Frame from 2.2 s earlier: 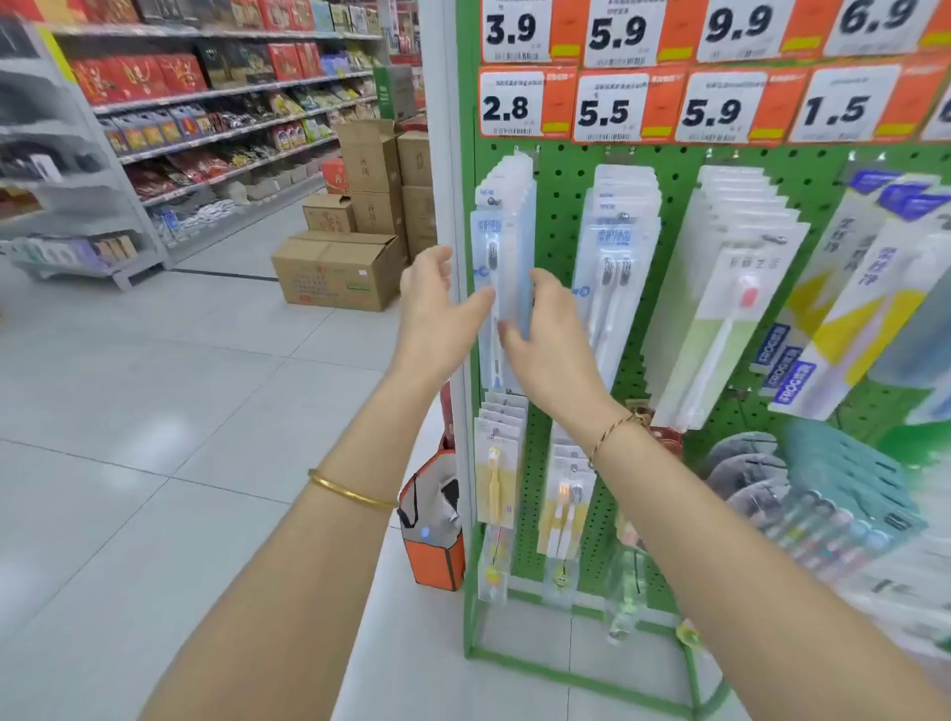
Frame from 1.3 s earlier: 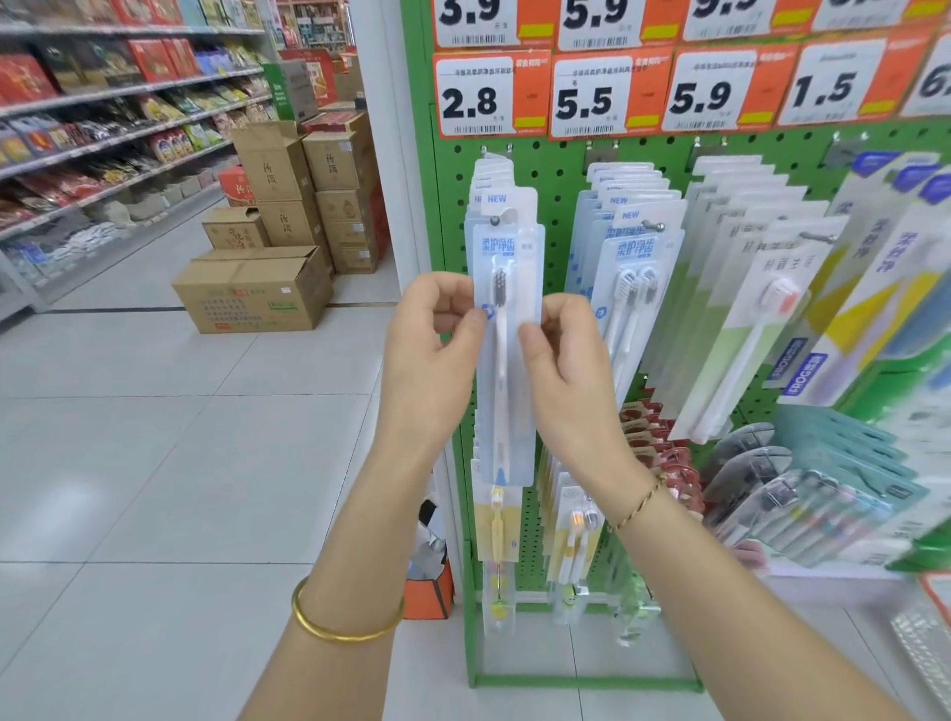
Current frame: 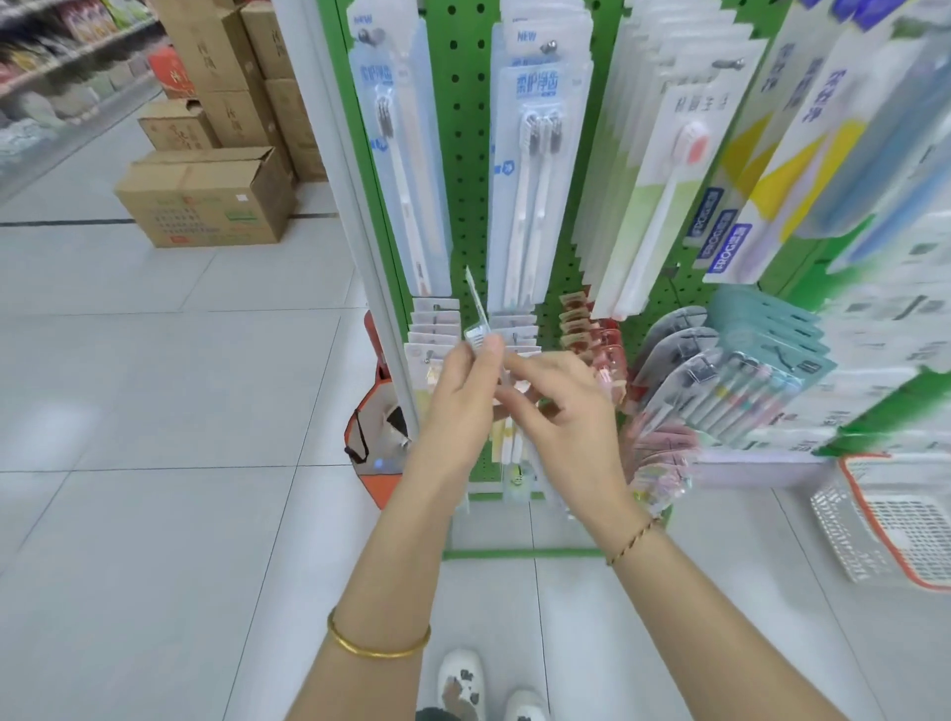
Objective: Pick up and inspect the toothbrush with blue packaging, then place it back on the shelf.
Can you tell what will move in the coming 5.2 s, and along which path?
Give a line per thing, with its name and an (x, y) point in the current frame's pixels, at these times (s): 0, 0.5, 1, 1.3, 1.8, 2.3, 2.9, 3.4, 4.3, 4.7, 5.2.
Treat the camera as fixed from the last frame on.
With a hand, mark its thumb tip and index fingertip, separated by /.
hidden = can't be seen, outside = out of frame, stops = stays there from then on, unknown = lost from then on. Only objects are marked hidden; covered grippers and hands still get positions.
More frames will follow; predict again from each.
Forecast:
toothbrush in light blue pack: (490, 372) (482, 419) (485, 396) (486, 376) (474, 374) (445, 392) (462, 347) (410, 214) (391, 208) (396, 193) (382, 193)
left hand: (497, 333)/(512, 352) (438, 313)/(464, 325) (502, 410)/(498, 373) (505, 489)/(507, 408) (477, 412)/(449, 350) (455, 356)/(469, 376) (460, 328)/(473, 328) (384, 177)/(402, 174) (368, 179)/(388, 185) (360, 183)/(371, 177) (356, 181)/(346, 153)
right hand: (500, 382)/(492, 351) (504, 411)/(510, 440) (505, 385)/(495, 407) (507, 370)/(506, 404) (495, 388)/(474, 393) (452, 422)/(451, 387) (475, 349)/(484, 373) (432, 218)/(452, 250) (438, 155)/(435, 148) (440, 114)/(429, 107) (439, 109)/(425, 132)

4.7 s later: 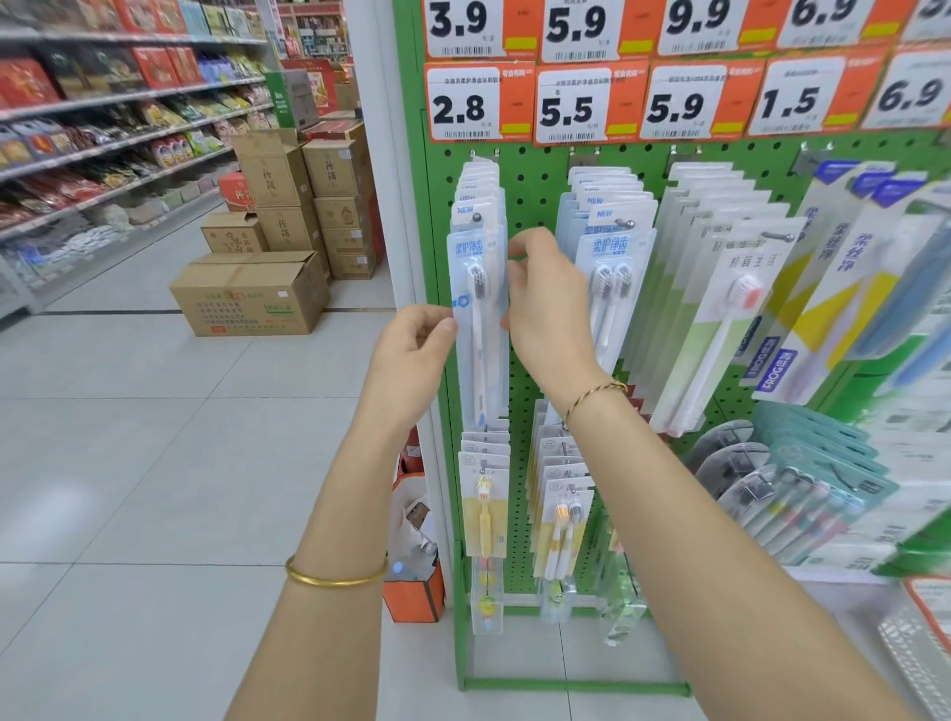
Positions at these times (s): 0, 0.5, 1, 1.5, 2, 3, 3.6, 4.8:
toothbrush in light blue pack: hidden (504, 314) (519, 321) (550, 476) (557, 515) (556, 536) (547, 531) (555, 544)
left hand: (446, 315)/(454, 308) (446, 314)/(438, 291) (456, 321)/(433, 296) (545, 400)/(559, 404) (545, 416)/(547, 438) (568, 655)/(534, 528) (570, 610)/(539, 510) (532, 435)/(556, 473)
right hand: (520, 261)/(509, 255) (520, 258)/(508, 276) (547, 276)/(540, 290) (587, 412)/(581, 429) (570, 474)/(573, 495) (572, 493)/(574, 515) (551, 483)/(551, 509) (570, 519)/(570, 521)

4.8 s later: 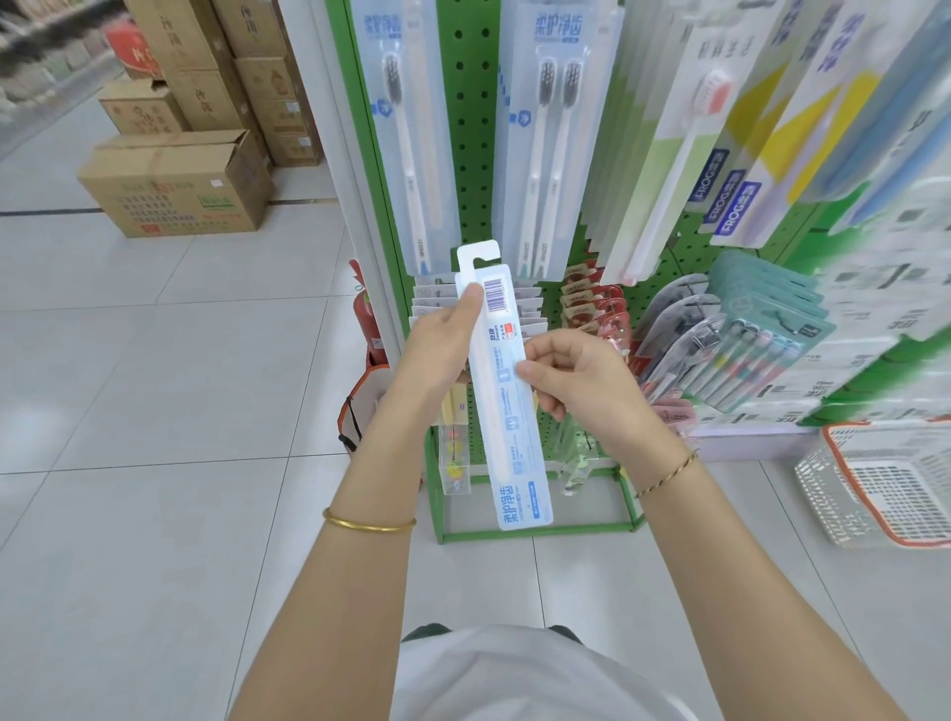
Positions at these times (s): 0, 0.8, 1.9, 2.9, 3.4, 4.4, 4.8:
toothbrush in light blue pack: (504, 389) (508, 355) (438, 217) (415, 179) (401, 153) (405, 144) (405, 144)
toothbrush in light blue pack: hidden hidden hidden hidden hidden (440, 103) (479, 149)
left hand: (479, 282)/(505, 321) (518, 478)/(520, 443) (446, 140)/(447, 167) (382, 120)/(394, 115) (377, 105)/(371, 107) (356, 52)/(331, 8) (435, 135)/(439, 106)
right hand: (519, 365)/(519, 366) (528, 336)/(524, 337) (457, 199)/(465, 203) (428, 154)/(442, 168) outside outside outside

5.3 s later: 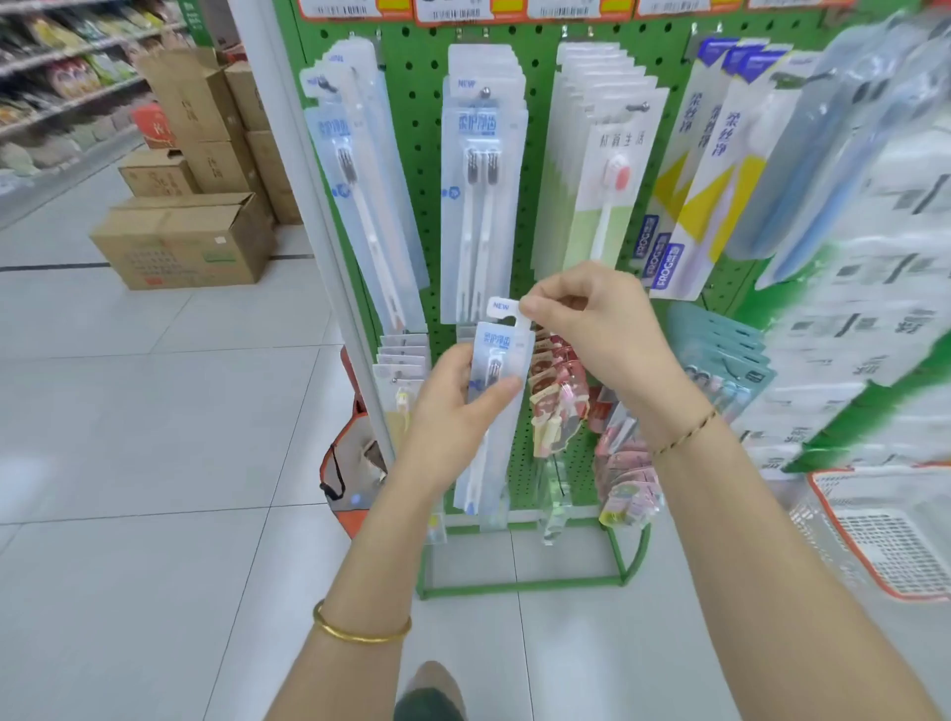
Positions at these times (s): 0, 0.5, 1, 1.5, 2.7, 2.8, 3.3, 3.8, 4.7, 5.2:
toothbrush in light blue pack: (489, 409) (536, 446) (555, 457) (563, 467) (546, 487) (543, 493) (528, 483) (508, 456) (369, 232) (365, 246)
left hand: (521, 373)/(512, 348) (537, 366)/(539, 375) (568, 489)/(559, 440) (574, 565)/(542, 455) (534, 440)/(546, 469) (523, 419)/(532, 444) (497, 395)/(506, 402) (465, 362)/(492, 364) (360, 184)/(350, 178) (350, 200)/(348, 189)
right hand: (522, 296)/(525, 313) (543, 434)/(560, 455) (562, 437)/(570, 456) (570, 445)/(573, 466) (551, 474)/(561, 481) (546, 483)/(559, 487) (537, 465)/(533, 479) (502, 453)/(510, 450) (350, 225)/(404, 243) (343, 235)/(393, 253)

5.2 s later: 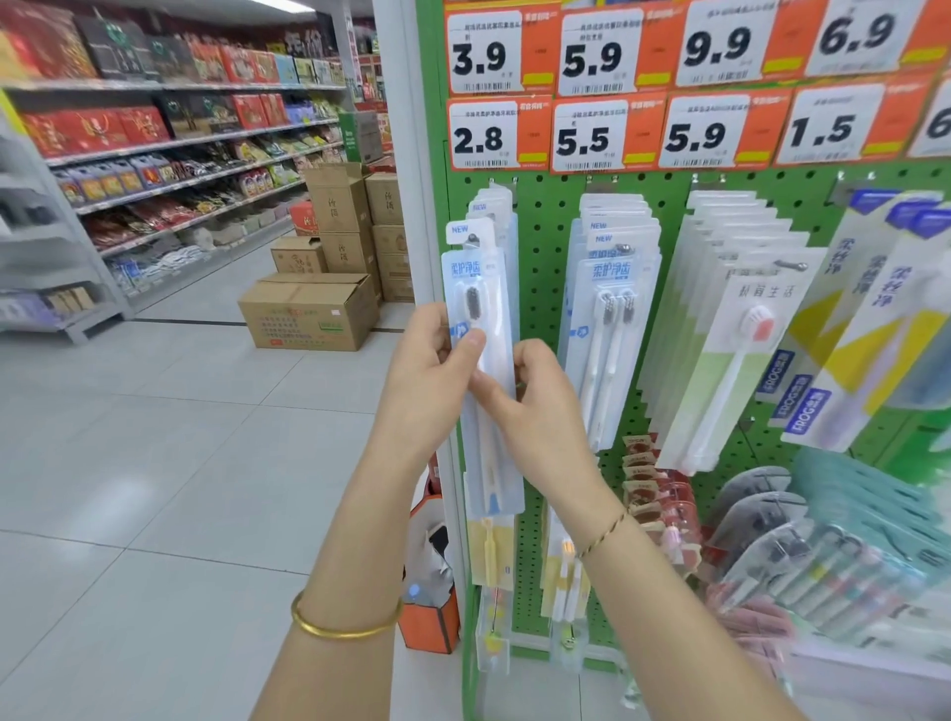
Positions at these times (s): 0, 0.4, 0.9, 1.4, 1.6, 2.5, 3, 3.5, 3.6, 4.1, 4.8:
toothbrush in light blue pack: (484, 372) (475, 355) (474, 337) stops
toothbrush in light blue pack: hidden hidden hidden (508, 307) (513, 300) (596, 462) (635, 624) (640, 619) (643, 617) (645, 600) (640, 613)
left hand: (476, 327)/(477, 319) (473, 316)/(466, 313) (469, 314)/(463, 308) (421, 307)/(421, 254) (427, 308)/(431, 258) (580, 417)/(571, 372) (632, 538)/(636, 544) (638, 573)/(634, 550) (641, 592)/(644, 562) outside/(616, 585) (676, 694)/(621, 569)
right hand: (466, 360)/(512, 383) (526, 233)/(520, 235) (515, 182)/(501, 180) (506, 185)/(505, 188) (519, 177)/(521, 180) (624, 332)/(630, 345) (670, 549)/(660, 559) (646, 604)/(651, 628) (649, 600)/(648, 618) (654, 590)/(663, 619) (640, 599)/(649, 630)

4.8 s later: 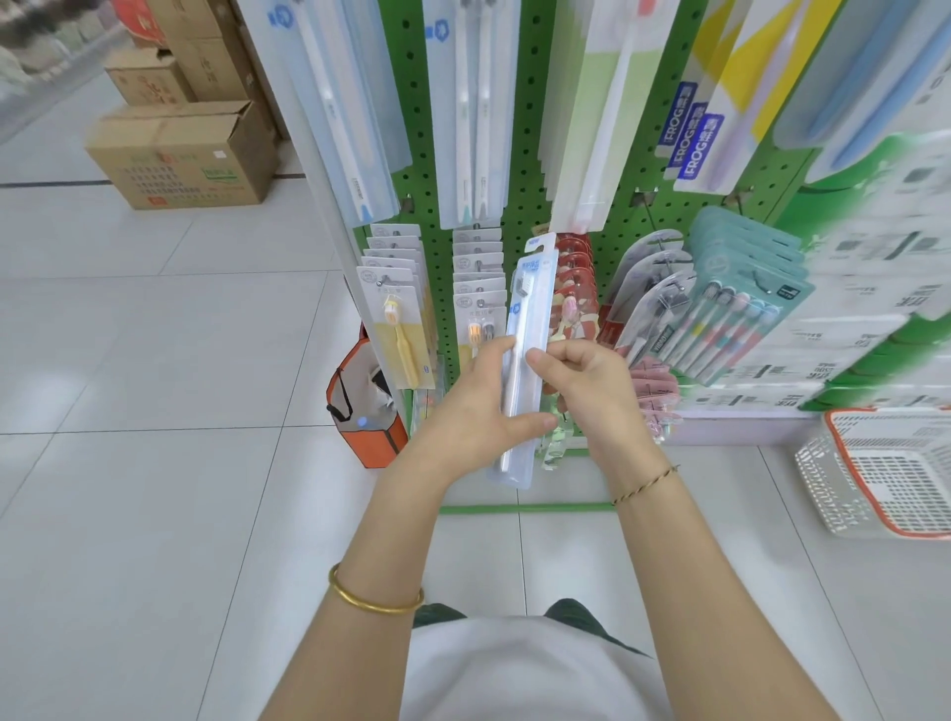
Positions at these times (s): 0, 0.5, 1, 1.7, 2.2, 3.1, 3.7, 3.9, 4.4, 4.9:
toothbrush in light blue pack: (528, 361) (516, 370) (509, 392) (516, 388) (519, 354) (410, 229) (294, 78) (300, 78) (299, 67) (316, 60)
left hand: (556, 416)/(513, 331) (504, 401)/(524, 355) (495, 285)/(504, 354) (510, 279)/(486, 332) (516, 446)/(516, 425) (430, 275)/(441, 197) (252, 18)/(260, 13) (245, 2)/(271, 32) outside/(272, 31) (265, 8)/(286, 39)
right hand: (528, 349)/(534, 371) (531, 349)/(540, 362) (517, 352)/(523, 376) (524, 341)/(526, 363) (536, 308)/(542, 333) (409, 155)/(434, 117) outside outside outside outside

